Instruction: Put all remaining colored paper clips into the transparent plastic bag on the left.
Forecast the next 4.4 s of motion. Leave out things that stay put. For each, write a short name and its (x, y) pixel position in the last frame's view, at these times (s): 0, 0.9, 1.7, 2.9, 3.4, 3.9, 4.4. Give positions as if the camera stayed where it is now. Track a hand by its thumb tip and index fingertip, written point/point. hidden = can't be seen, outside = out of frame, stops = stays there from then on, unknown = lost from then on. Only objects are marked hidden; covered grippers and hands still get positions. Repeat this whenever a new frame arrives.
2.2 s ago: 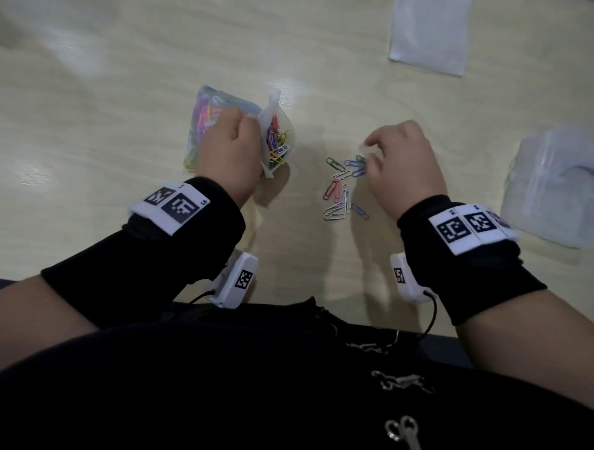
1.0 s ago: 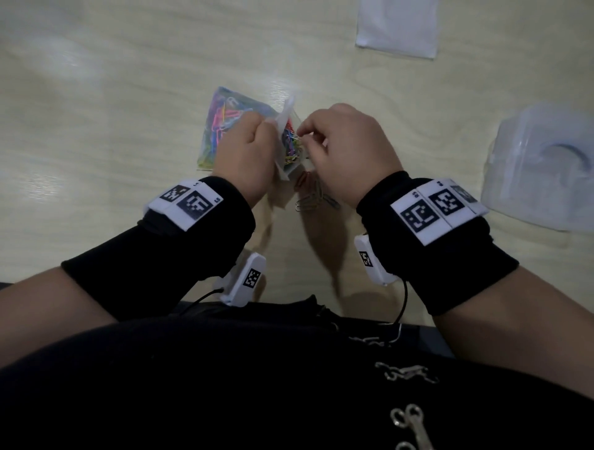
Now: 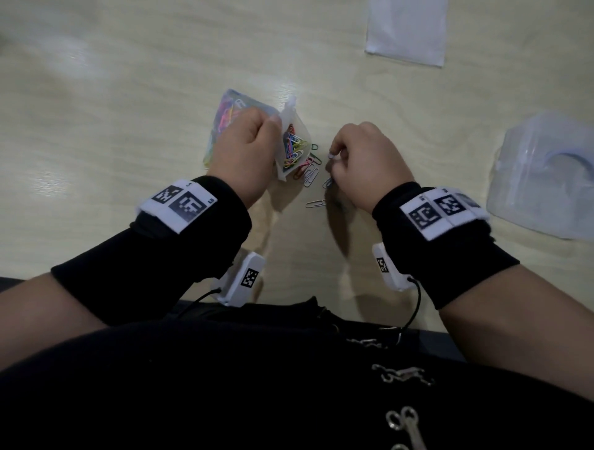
clear zip bag of colored paper clips: (258, 135) (257, 134) (247, 132) (245, 133) stops
olive green paper clip: (315, 159) (315, 159) (315, 159) (315, 159) (314, 162) (282, 193) (282, 193)
green paper clip: (313, 147) (313, 147) (313, 147) (313, 147) (318, 158) hidden hidden
left hand: (274, 117)/(270, 143) (260, 115)/(257, 140) (246, 110)/(248, 142) (260, 115)/(257, 143) stops
right hand: (339, 160)/(335, 148) (331, 160)/(340, 161) (308, 173)/(303, 139) (331, 155)/(334, 137) (317, 170)/(322, 151) (320, 158)/(325, 151) (286, 143)/(282, 147)

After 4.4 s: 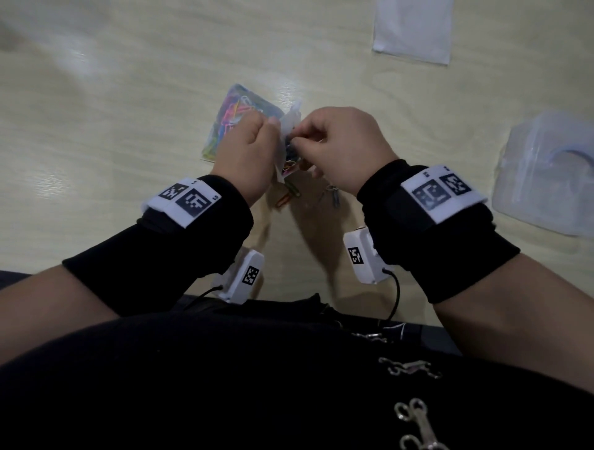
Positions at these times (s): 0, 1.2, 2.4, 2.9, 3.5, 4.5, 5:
red paper clip: (283, 200) (304, 161) hidden hidden hidden hidden hidden
blue paper clip: (335, 198) (335, 198) (335, 198) (335, 198) (332, 193) (290, 160) hidden
white paper clip: hidden hidden (317, 182) (339, 144) (307, 161) (294, 162) hidden
left hand: (273, 115)/(267, 142) (268, 116)/(262, 141) (283, 118)/(291, 148) (285, 119)/(282, 146) (250, 97)/(250, 132) (241, 95)/(238, 137) (278, 106)/(274, 139)
right hand: (296, 139)/(292, 143) (313, 161)/(310, 169) (330, 183)/(330, 179) (341, 154)/(347, 158) (332, 195)/(353, 204) (299, 158)/(301, 153) (288, 126)/(292, 135)

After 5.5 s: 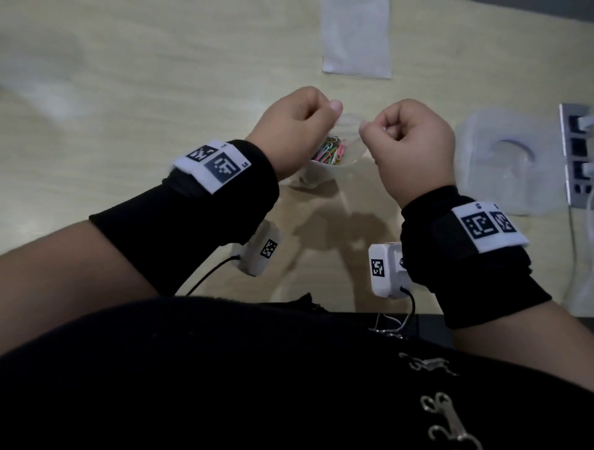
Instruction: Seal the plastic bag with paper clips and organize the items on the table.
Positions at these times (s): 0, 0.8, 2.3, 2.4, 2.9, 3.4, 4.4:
clear zip bag of colored paper clips: (327, 151) (427, 152) (470, 149) (469, 146) (465, 139) (498, 153) (498, 153)
empty frosted plastic bag: (356, 36) (356, 36) (356, 36) (356, 36) (356, 36) (356, 36) (410, 55)
clear plastic box with hinged lid and handle: (510, 162) (510, 162) (510, 162) (510, 162) (510, 162) (510, 162) (489, 163)
left hand: (343, 103)/(327, 123) (405, 152)/(395, 148) (434, 135)/(425, 137) (416, 127)/(407, 129) (410, 107)/(405, 108) (376, 81)/(375, 67) (401, 84)/(391, 83)
right hand: (368, 126)/(376, 136) (440, 144)/(436, 125) (468, 135)/(461, 141) (495, 127)/(486, 132) (456, 139)/(459, 135) (461, 108)/(468, 88) (455, 183)/(500, 158)

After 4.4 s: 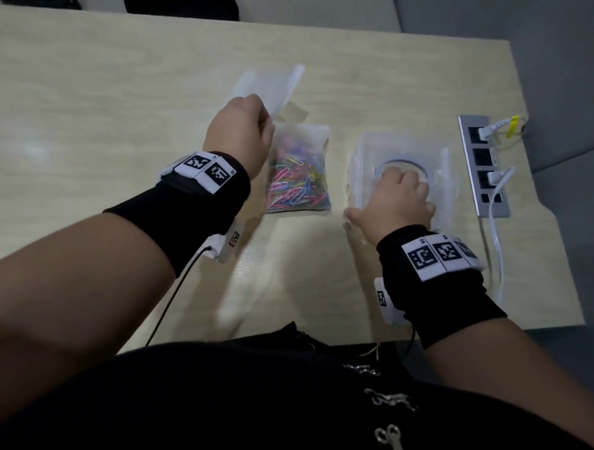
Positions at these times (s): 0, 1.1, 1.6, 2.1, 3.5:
empty frosted plastic bag: (269, 91) (311, 132) (384, 201) (415, 212) (415, 212)
clear plastic box with hinged lid and handle: (403, 179) (393, 182) (400, 191) (400, 191) (395, 199)
left hand: (269, 118)/(263, 118) (305, 177)/(302, 173) (348, 215)/(362, 212) (358, 244)/(350, 219) (359, 198)/(340, 168)
right hand: (348, 207)/(389, 178) (378, 205)/(402, 185) (411, 218)/(431, 198) (416, 218)/(437, 200) (371, 222)/(377, 201)

